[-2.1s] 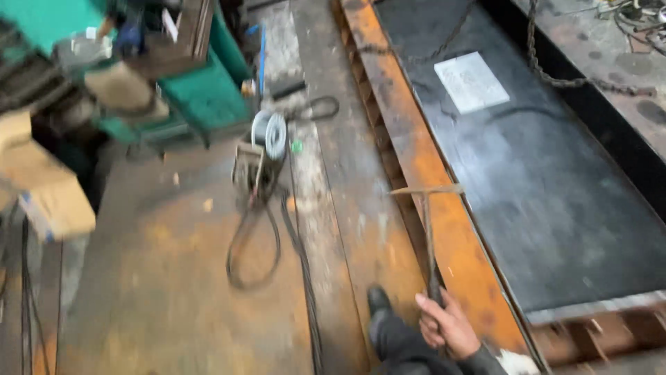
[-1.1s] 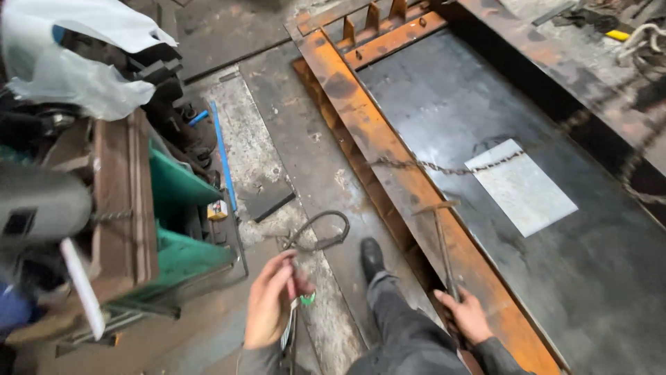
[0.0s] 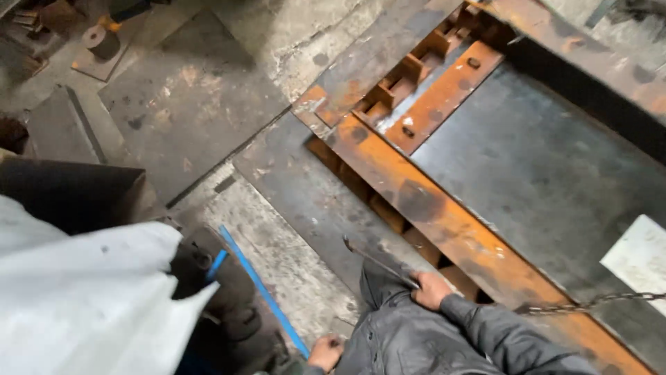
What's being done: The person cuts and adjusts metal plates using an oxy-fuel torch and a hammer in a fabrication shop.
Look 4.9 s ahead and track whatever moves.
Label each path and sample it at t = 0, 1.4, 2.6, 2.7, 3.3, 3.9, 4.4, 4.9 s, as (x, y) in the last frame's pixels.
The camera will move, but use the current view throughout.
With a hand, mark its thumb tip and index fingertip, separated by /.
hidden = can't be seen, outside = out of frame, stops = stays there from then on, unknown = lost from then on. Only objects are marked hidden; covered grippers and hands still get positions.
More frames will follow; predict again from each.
chipping hammer: (379, 264) outside outside outside outside (440, 0) (436, 1) outside
left hand: (342, 350)/(343, 346) (265, 32)/(266, 39) outside outside outside outside/(379, 3) stops
right hand: (417, 296)/(412, 281) outside outside outside/(448, 3) (449, 2)/(453, 9) (439, 5)/(444, 12) stops

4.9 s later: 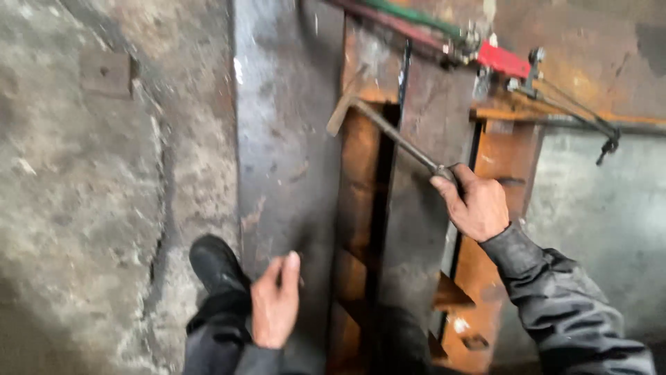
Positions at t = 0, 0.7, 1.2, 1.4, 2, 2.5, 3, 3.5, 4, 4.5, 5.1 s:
chipping hammer: (395, 135) (414, 176) (465, 214) (494, 205) (508, 201) (502, 144) (529, 143) (435, 178) (419, 207) stops
red-handled oxy-fuel torch: (506, 60) (506, 60) (506, 60) (506, 60) (539, 64) (287, 77) (81, 188) (151, 167) (205, 181) (119, 328) (251, 302)
red and green twin gas hose: (385, 16) (385, 16) (385, 16) (385, 16) outside (310, 141) (328, 198) (318, 194) (329, 165) (261, 125) (537, 189)
left hand: (294, 258)/(296, 271) (288, 249)/(296, 251) (352, 175)/(338, 149) (408, 88)/(431, 39) (435, 42)/(439, 32) (266, 168)/(244, 143) (253, 242)/(222, 216) (271, 245)/(247, 216) (301, 255)/(288, 232) (248, 248)/(233, 231) (381, 269)/(378, 263)
right hand: (437, 176)/(451, 176) (443, 235)/(438, 237) (480, 274)/(456, 279) (509, 264)/(477, 256) (520, 259)/(495, 258) (523, 197)/(498, 209) (506, 211)/(503, 218) (432, 244)/(448, 235) (337, 182)/(335, 177) (262, 42)/(279, 17) (648, 117)/(665, 111)

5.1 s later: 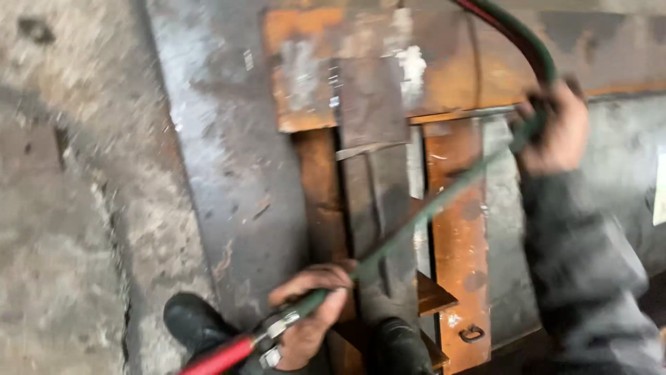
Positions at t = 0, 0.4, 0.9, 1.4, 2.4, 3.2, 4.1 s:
red-handled oxy-fuel torch: (219, 359) (449, 272) (476, 261) (466, 271) (508, 291) (476, 292) (494, 293)
red and green twin gas hose: (468, 177) (601, 162) (578, 158) (577, 208) (580, 231) (554, 212) (566, 218)
small red lighter: hidden hidden hidden hidden (431, 361) (417, 192) (451, 170)
left hand: (342, 291)/(338, 285) outside/(477, 371) (481, 374)/(458, 352) (494, 359)/(497, 343) (434, 327)/(426, 329) (418, 182)/(415, 180) (450, 174)/(445, 173)
right hand: (547, 91)/(560, 83) (537, 315)/(547, 307) (472, 267)/(465, 265) (474, 278)/(468, 284) (516, 297)/(510, 308) (481, 291)/(473, 297) (501, 297)/(493, 301)

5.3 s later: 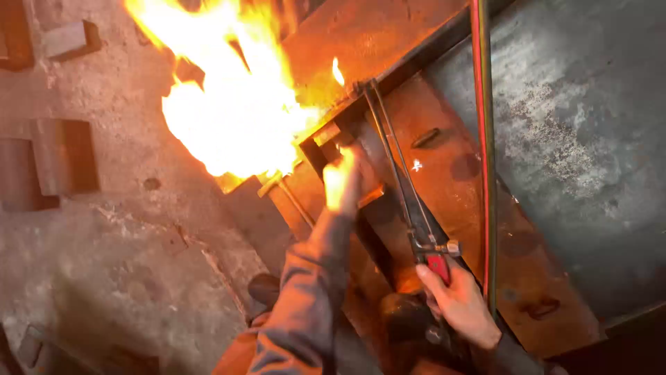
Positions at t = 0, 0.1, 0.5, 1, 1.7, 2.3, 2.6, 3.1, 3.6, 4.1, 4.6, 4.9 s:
red-handled oxy-fuel torch: (437, 266) (431, 263) (403, 236) (401, 236) (398, 236) (400, 236) (405, 235) (406, 226) (422, 223) (432, 221) (427, 226) (425, 227)
red and green twin gas hose: (486, 146) (485, 147) (484, 149) (480, 147) (480, 147) (486, 149) (492, 151) (478, 125) (475, 122) (469, 101) (472, 106) (470, 110)
small red lighter: (344, 156) (354, 184) (396, 305) (395, 305) (388, 304) (365, 304) (352, 296) hidden hidden hidden hidden hidden
left hand: (357, 156)/(363, 174) (387, 213)/(395, 221) (417, 301)/(401, 304) (413, 301)/(396, 302) (411, 306)/(391, 295) (375, 294)/(374, 295) (361, 285)/(364, 280) (404, 248)/(389, 236) (425, 303)/(410, 276) (430, 303)/(434, 284) (423, 309)/(430, 293) (422, 308)/(423, 294)
right hand: (421, 272)/(424, 278) (417, 264)/(419, 275) (386, 242)/(392, 238) (383, 243)/(390, 241) (380, 243)/(385, 239) (383, 241)/(387, 242) (391, 239)/(393, 242) (399, 244)/(398, 237) (412, 233)/(418, 244) (433, 227)/(419, 237) (425, 234)/(420, 242) (422, 234)/(421, 244)

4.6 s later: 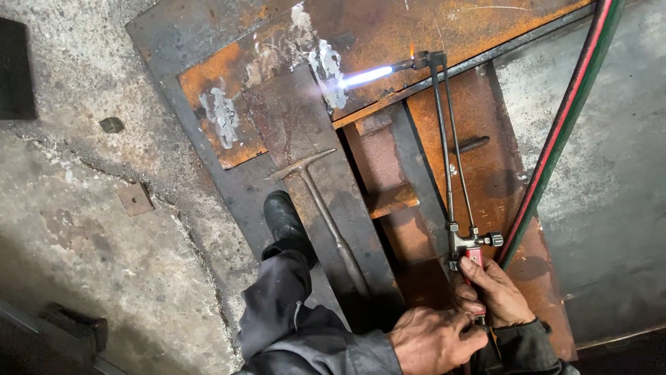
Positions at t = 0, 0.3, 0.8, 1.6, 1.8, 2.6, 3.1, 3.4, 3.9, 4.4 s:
red-handled oxy-fuel torch: (473, 256) (471, 257) (470, 259) (424, 260) (425, 259) (441, 274) (447, 277) stops
red and green twin gas hose: (562, 130) (557, 134) (559, 142) (545, 176) (545, 179) (541, 207) (548, 224) stops
left hand: (463, 354)/(474, 338) (463, 352)/(466, 338) (462, 286)/(447, 272) (448, 253)/(438, 226) (449, 250)/(443, 222) (461, 244)/(456, 219) (462, 243)/(458, 217) (462, 241)/(457, 215) (463, 240)/(458, 214) (468, 241)/(463, 214)
right hand: (465, 261)/(455, 267) (462, 261)/(456, 271) (458, 265)/(454, 276) (408, 266)/(414, 290) (409, 266)/(414, 288) (440, 314)/(427, 295) (443, 311)/(429, 287) stops

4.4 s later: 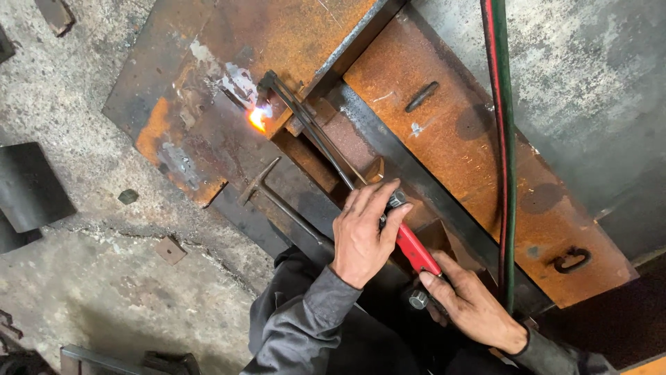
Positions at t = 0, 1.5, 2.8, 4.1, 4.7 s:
left hand: (408, 207)/(395, 182) (404, 208)/(389, 185) (405, 208)/(390, 184) (386, 230)/(384, 233) (385, 229)/(389, 228)

